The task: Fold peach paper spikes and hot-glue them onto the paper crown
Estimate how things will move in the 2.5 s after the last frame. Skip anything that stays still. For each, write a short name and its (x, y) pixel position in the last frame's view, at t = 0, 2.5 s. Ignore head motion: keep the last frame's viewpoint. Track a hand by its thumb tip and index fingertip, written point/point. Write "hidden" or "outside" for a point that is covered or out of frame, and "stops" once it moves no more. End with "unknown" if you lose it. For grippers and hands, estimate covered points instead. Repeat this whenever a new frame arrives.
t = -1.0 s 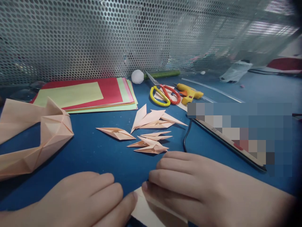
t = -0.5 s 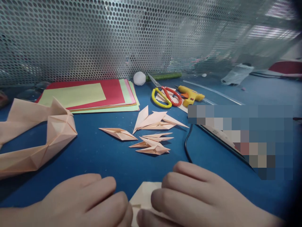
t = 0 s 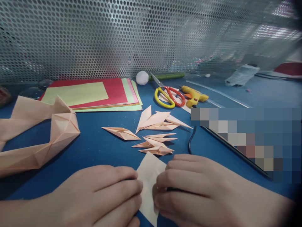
left hand: (138, 205)/(143, 202) (134, 220)/(146, 225)
right hand: (158, 200)/(159, 212) (162, 194)/(157, 216)

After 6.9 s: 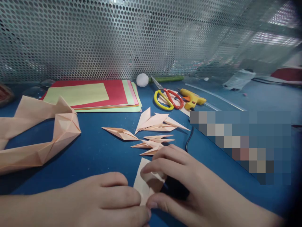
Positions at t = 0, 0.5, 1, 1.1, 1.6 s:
peach paper being folded: (147, 184) (145, 191) (156, 204) (157, 207) (153, 209)
right hand: (149, 191)/(144, 186) (148, 184)/(125, 172) (156, 189)/(153, 196) (154, 188)/(156, 196) (157, 188)/(151, 198)

